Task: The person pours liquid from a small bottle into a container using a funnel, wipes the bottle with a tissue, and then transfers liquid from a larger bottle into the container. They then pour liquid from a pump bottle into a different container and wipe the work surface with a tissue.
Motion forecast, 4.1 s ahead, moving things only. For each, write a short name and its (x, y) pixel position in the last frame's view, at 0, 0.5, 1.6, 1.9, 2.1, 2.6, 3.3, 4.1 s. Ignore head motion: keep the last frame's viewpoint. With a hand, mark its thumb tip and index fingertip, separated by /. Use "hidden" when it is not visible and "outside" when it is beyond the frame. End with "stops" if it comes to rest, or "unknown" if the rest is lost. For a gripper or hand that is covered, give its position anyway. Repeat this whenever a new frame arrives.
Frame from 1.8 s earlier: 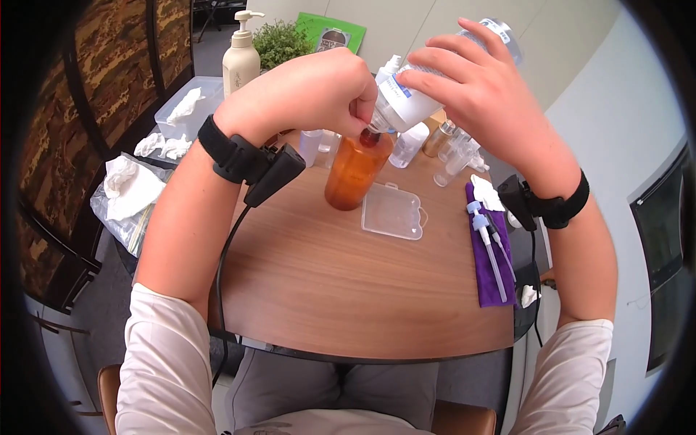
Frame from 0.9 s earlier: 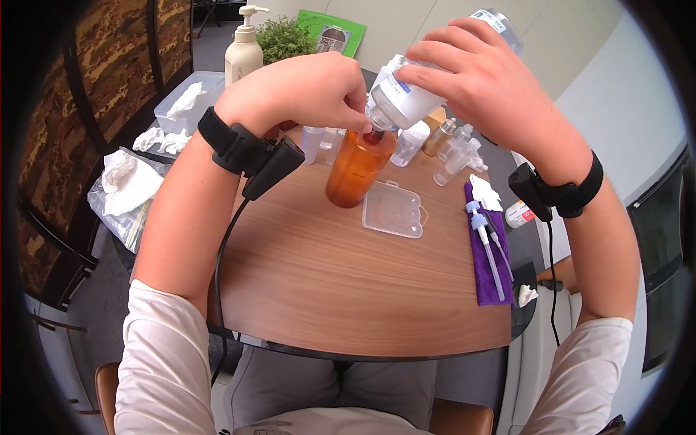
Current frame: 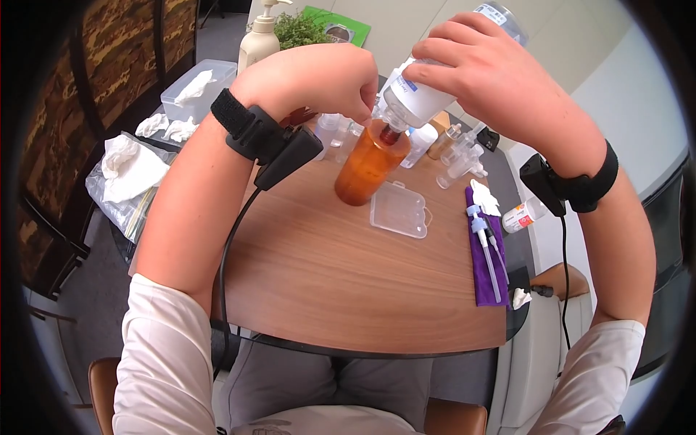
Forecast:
clear Dove bottle with white label: (440, 72) (452, 84) stops
left hand: (357, 116)/(354, 108) (376, 130)/(366, 117) (380, 124)/(371, 119) stops
right hand: (453, 80)/(415, 71) (460, 95)/(436, 82) (454, 95)/(437, 84) (456, 105)/(435, 92) (453, 98)/(436, 86) (455, 96)/(424, 81) stops

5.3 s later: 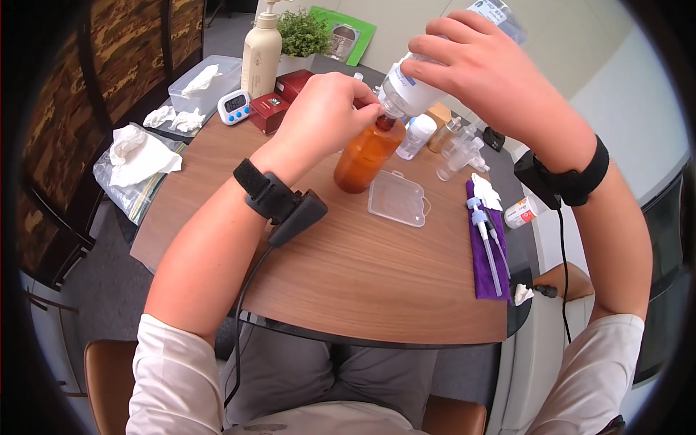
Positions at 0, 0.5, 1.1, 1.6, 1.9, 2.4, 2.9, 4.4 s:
right hand: (439, 81)/(421, 69) (435, 80)/(424, 72) (440, 84)/(423, 72) (436, 79)/(416, 69) (431, 76)/(397, 61) (433, 77)/(402, 59) (444, 76)/(408, 59) (445, 86)/(420, 69)

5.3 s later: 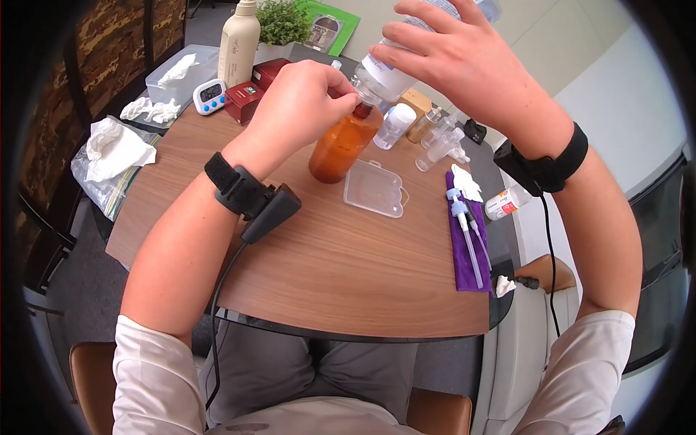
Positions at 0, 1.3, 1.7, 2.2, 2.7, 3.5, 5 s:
clear Dove bottle with white label: (411, 52) (456, 130) (454, 171) (461, 183) (436, 225) (417, 206) (427, 207)
light blue pump with dip tube: (460, 215) (460, 215) (460, 215) (460, 215) (460, 215) (460, 217) (490, 191)
left hand: (353, 98)/(343, 97) (359, 99)/(345, 101) (335, 83)/(322, 99) (349, 110)/(322, 131) (419, 256)/(431, 179) (424, 244)/(427, 175) (409, 237)/(434, 169)
right hand: (417, 65)/(389, 51) (448, 152)/(465, 107) (450, 176)/(477, 148) (458, 191)/(476, 159) (436, 263)/(431, 202) (453, 202)/(451, 193) (518, 193)/(529, 163)

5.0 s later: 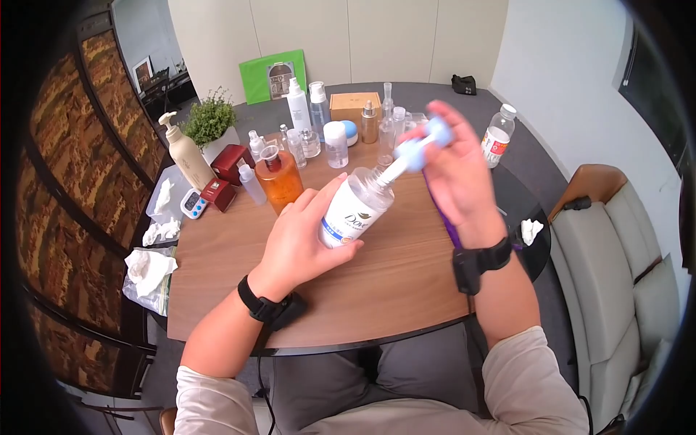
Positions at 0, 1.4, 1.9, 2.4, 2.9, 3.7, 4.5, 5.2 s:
clear Dove bottle with white label: (352, 212) (354, 225) (356, 229) (355, 240) (355, 234) (355, 236) (355, 220) (411, 152)
light blue pump with dip tube: (403, 162) (385, 174) (387, 175) (388, 186) (385, 178) (381, 173) (385, 178) (381, 72)
left hand: (351, 245)/(340, 177) (365, 255)/(357, 190) (366, 261)/(362, 199) (363, 271)/(365, 216) (362, 264)/(360, 211) (365, 268)/(364, 222) (367, 254)/(354, 189) (361, 257)/(356, 257)
right hand: (426, 147)/(429, 106) (397, 181)/(376, 145) (407, 176)/(382, 129) (401, 193)/(379, 130) (395, 183)/(381, 128) (398, 179)/(382, 124) (394, 178)/(385, 124) (392, 36)/(375, 25)

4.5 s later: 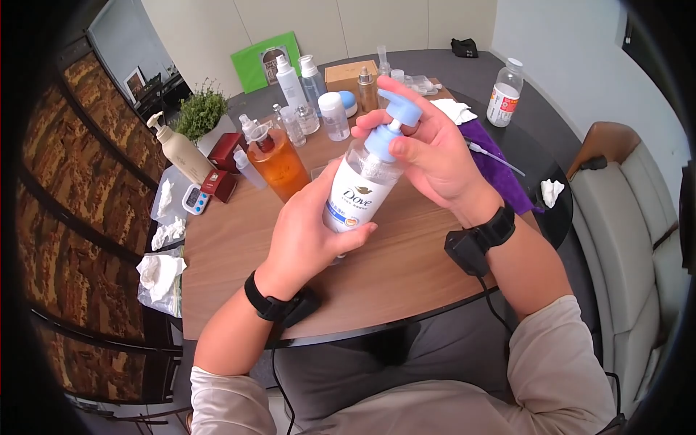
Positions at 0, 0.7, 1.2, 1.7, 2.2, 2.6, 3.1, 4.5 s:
clear Dove bottle with white label: (358, 194) (340, 112) (181, 83) (236, 102) (238, 100) (238, 100) (241, 100) (248, 95)
light blue pump with dip tube: (384, 141) (310, 14) (176, 43) (225, 74) (229, 71) (229, 71) (232, 71) (238, 70)
left hand: (374, 230)/(353, 159) (368, 234)/(364, 234) (373, 241)/(366, 252) (372, 245)/(360, 255) (372, 246)/(360, 256) (371, 246)/(359, 256) (371, 245)/(362, 257) (280, 174)/(245, 145)
right hand: (394, 140)/(377, 82) outside (201, 24)/(208, 13) (243, 64)/(244, 53) (249, 62)/(246, 50) (242, 61)/(246, 51) (246, 62)/(250, 50) (257, 148)/(234, 133)

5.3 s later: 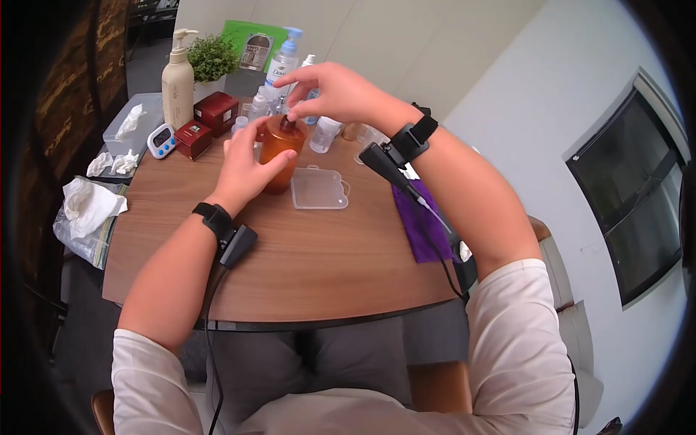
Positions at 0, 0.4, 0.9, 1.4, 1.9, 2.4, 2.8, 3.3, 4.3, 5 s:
small clear funnel: (289, 112) (289, 111) (290, 108) (302, 100) (391, 108) (385, 124) hidden hidden hidden hidden
black pump with dip tube: (422, 201) (422, 201) (422, 201) (422, 201) (422, 201) (422, 201) (422, 201) (421, 199) (339, 63) (286, 118)
right hand: (291, 117)/(275, 89) (293, 117)/(274, 84) (295, 110)/(275, 79) (308, 99)/(294, 67) (392, 107)/(392, 87) (383, 125)/(382, 108) (417, 140)/(417, 129) (407, 196)/(403, 178) (359, 38)/(366, 16) (292, 106)/(289, 82)

